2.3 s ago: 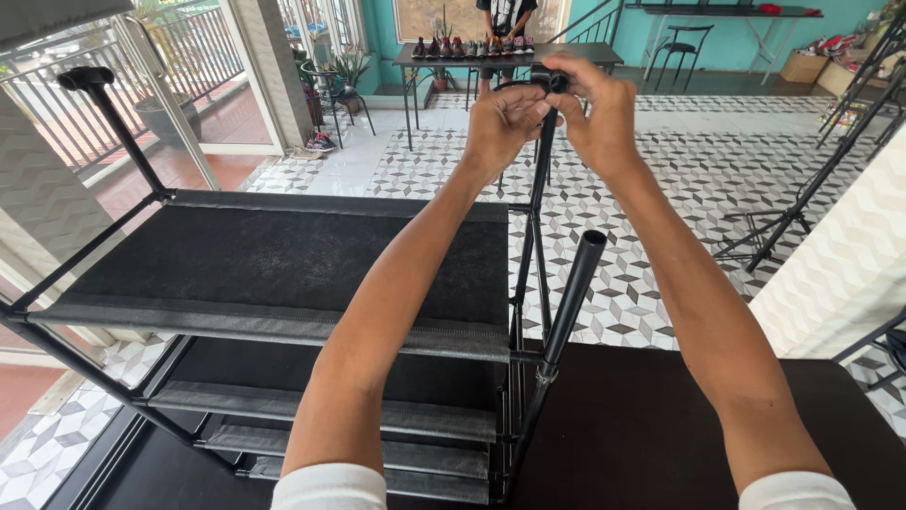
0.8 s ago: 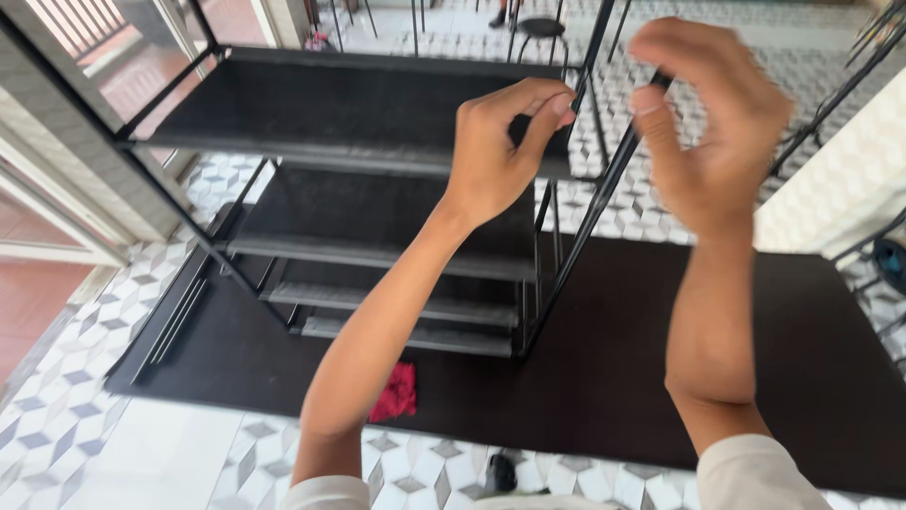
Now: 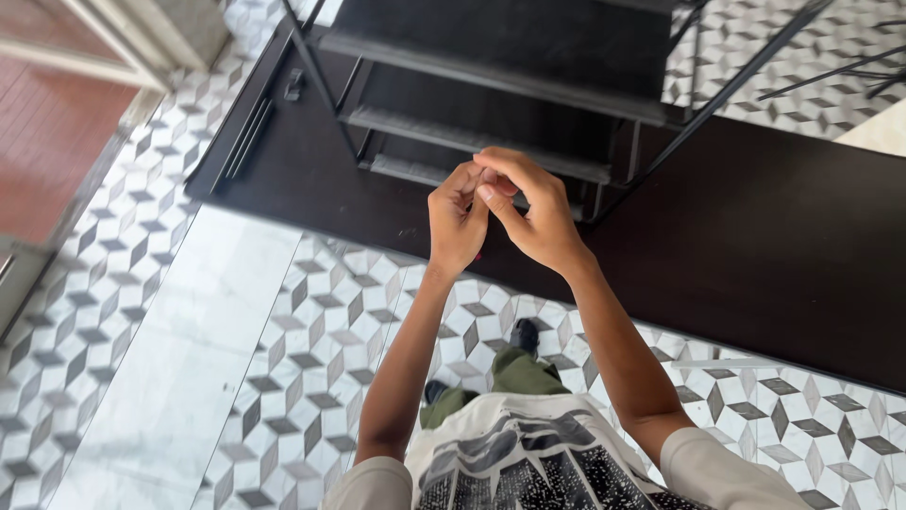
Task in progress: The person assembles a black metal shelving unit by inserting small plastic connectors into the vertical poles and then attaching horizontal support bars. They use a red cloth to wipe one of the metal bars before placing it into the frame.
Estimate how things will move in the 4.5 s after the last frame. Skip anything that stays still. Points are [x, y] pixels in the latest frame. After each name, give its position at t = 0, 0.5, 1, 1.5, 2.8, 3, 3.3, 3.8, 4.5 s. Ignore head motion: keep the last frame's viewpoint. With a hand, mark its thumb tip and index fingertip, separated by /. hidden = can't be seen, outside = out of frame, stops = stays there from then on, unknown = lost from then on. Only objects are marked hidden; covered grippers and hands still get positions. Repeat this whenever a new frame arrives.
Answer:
short black metal tube: [252, 139] [252, 139] [252, 139] [252, 139] [252, 139] [252, 139] [252, 139] [275, 127] [295, 142]
left hand: [492, 176]/[502, 165] [403, 260]/[408, 252] [348, 271]/[351, 263] [297, 219]/[301, 214] [293, 165]/[297, 167] [278, 153]/[276, 151] [285, 154]/[280, 146] [290, 157]/[288, 152] [307, 167]/[304, 168]
right hand: [482, 189]/[480, 157] [396, 274]/[389, 247] [347, 274]/[342, 261] [299, 218]/[295, 215] [338, 169]/[338, 174] [335, 168]/[336, 172] [325, 161]/[327, 165] [312, 155]/[316, 157] [323, 120]/[319, 107]

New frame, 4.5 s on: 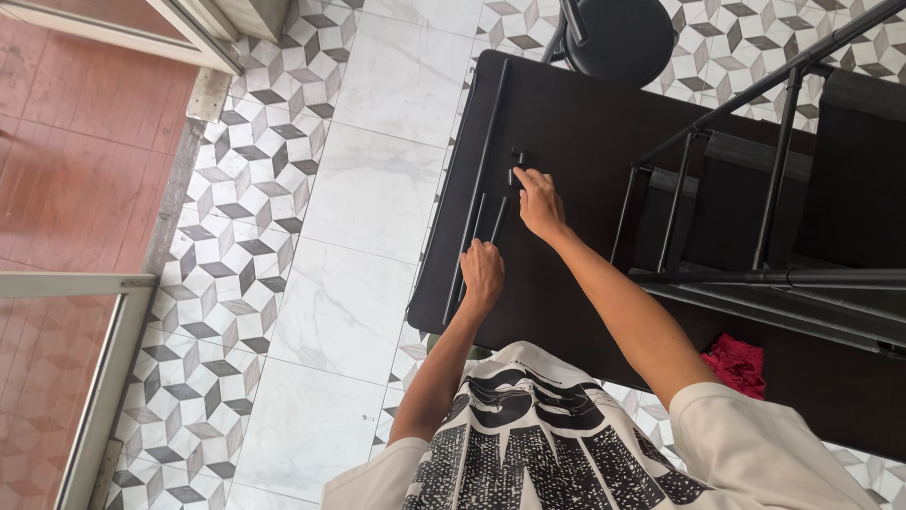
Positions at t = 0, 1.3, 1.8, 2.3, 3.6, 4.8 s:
short black metal tube: [494, 235] [683, 127] outside outside hidden hidden
black plastic elbow connector: [514, 176] [736, 231] outside hidden hidden hidden
left hand: [493, 254]/[489, 256] [703, 120]/[686, 91] outside unknown
right hand: [521, 191]/[515, 170] [685, 217]/[696, 191] outside outside unknown

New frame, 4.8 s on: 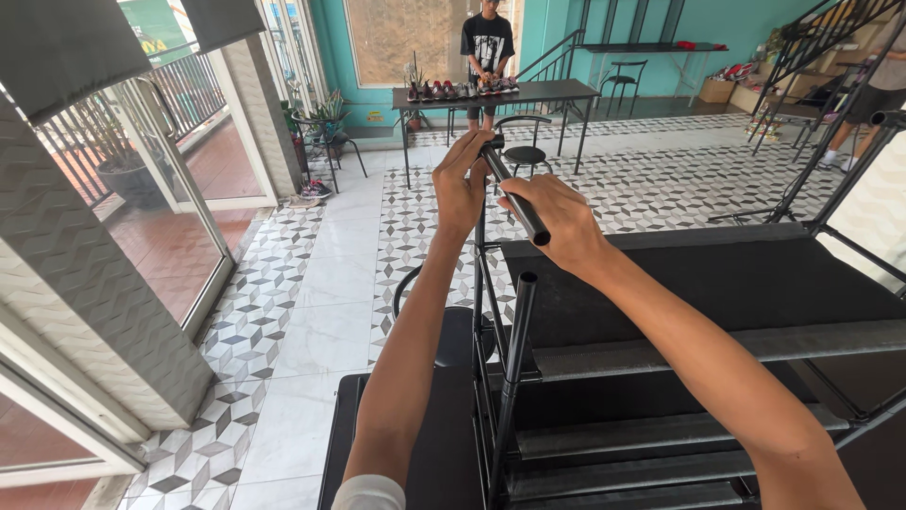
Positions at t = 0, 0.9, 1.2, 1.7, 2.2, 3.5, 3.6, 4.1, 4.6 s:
short black metal tube: [515, 195] [488, 233] [482, 234] [480, 240] [479, 240] [490, 241] stops
black plastic elbow connector: hidden [583, 257] [562, 292] [535, 300] [539, 306] [562, 299] [566, 301] [570, 299] [575, 307]
left hand: [479, 161]/[487, 131] [493, 227]/[511, 211] [486, 219]/[503, 214] [495, 220]/[510, 207] [501, 230]/[517, 210] [528, 224]/[536, 207] stops
right hand: [503, 208]/[508, 183] [560, 285]/[576, 236] [541, 322]/[569, 272] [533, 319]/[530, 279] [541, 317]/[535, 287] [563, 309]/[553, 279] [564, 308]/[557, 278] [571, 309]/[562, 278] [577, 313]/[568, 285]

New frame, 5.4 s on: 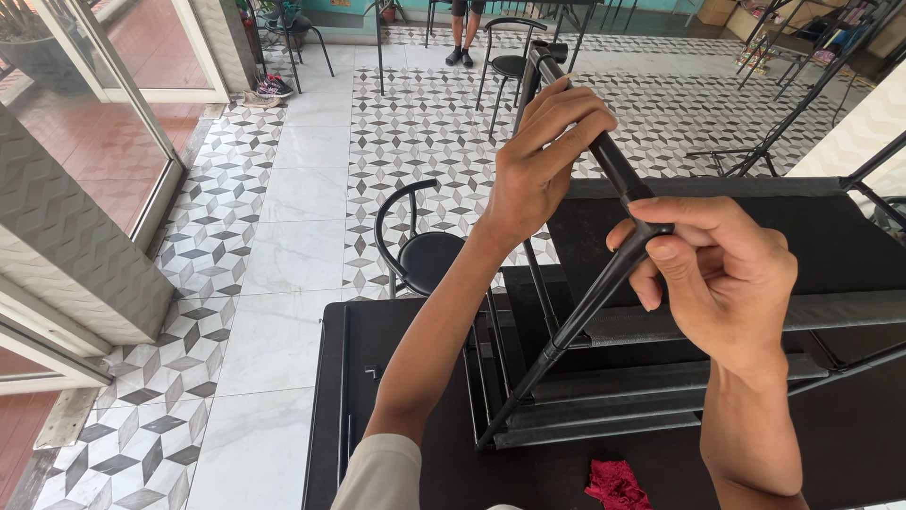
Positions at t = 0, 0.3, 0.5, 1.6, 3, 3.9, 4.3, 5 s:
short black metal tube: [599, 142] [602, 144] [601, 147] [578, 113] [578, 113] [578, 113] [578, 113] hidden
black plastic elbow connector: [650, 225] [650, 224] [645, 223] [631, 214] [600, 216] [591, 197] [591, 197] hidden
left hand: [588, 136]/[612, 116] [591, 142]/[613, 121] [591, 143]/[612, 123] [520, 72]/[537, 36] [508, 65]/[531, 45] [498, 68]/[492, 34] [496, 97]/[492, 74] [380, 378]/[388, 373]
right hand: [653, 230]/[644, 207] [652, 228]/[639, 203] [648, 225]/[634, 199] [618, 218]/[629, 182] [572, 230]/[584, 173] [558, 237]/[560, 190] [546, 239]/[529, 210] [404, 409]/[405, 390]

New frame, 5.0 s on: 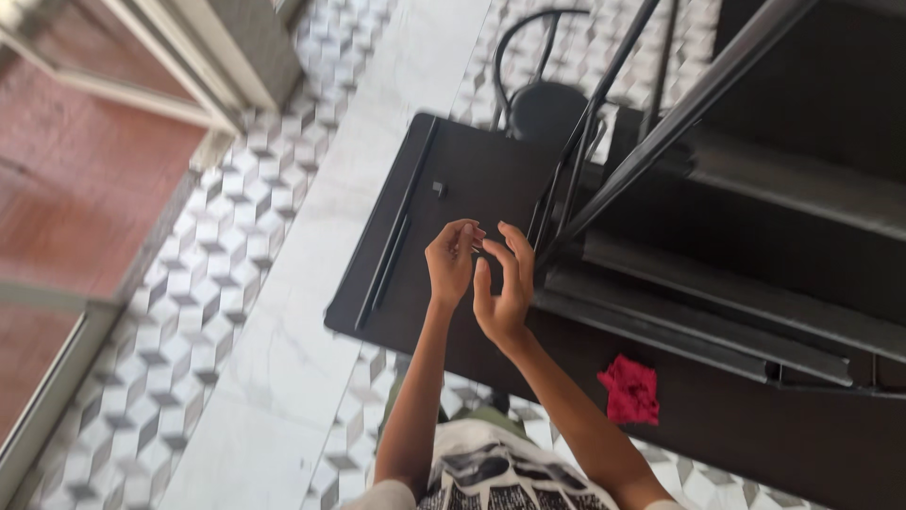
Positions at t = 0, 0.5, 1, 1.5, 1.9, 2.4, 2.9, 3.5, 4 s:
short black metal tube: [391, 264] [391, 264] [398, 247] [402, 256] [406, 262] [399, 252] [420, 264] [489, 310] [588, 373]
black plastic elbow connector: [439, 188] [439, 188] [439, 188] [439, 188] [445, 203] [446, 247] [465, 292] [533, 354] [619, 416]
left hand: [468, 225]/[477, 224] [416, 281]/[409, 269] [398, 280]/[402, 271] [410, 285]/[398, 276] [408, 284]/[402, 282] [402, 264]/[398, 267] [420, 271]/[423, 278] [485, 318]/[491, 318] [583, 387]/[587, 370]
right hand: [483, 261]/[489, 243] [449, 304]/[451, 295] [444, 283]/[444, 279] [446, 214]/[455, 199] [449, 213]/[453, 197] [454, 255]/[453, 242] [462, 295]/[472, 286] [534, 351]/[539, 342] [608, 413]/[621, 400]

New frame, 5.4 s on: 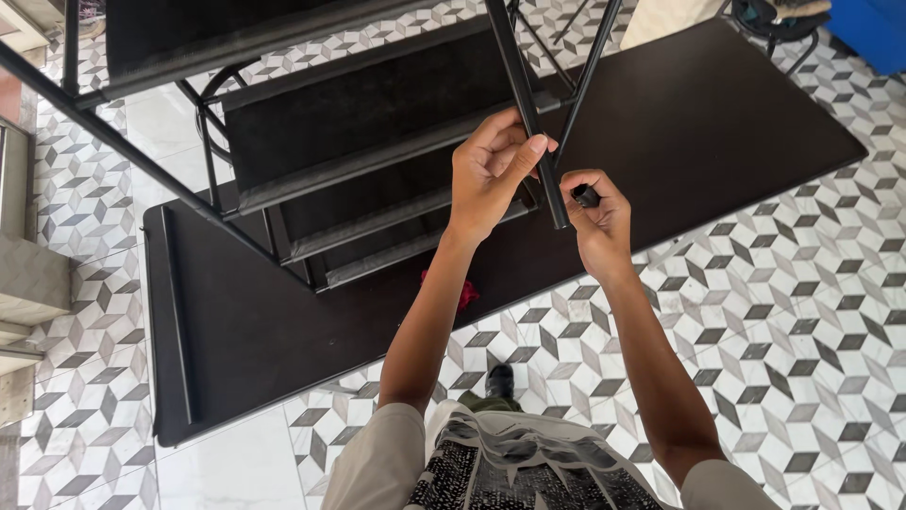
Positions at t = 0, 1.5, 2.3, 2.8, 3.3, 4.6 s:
short black metal tube: [528, 113] outside outside outside outside outside
black plastic elbow connector: [585, 195] outside outside outside hidden hidden
left hand: [539, 141]/[537, 112] outside outside outside outside outside
right hand: [561, 195]/[564, 189] outside outside outside outside outside

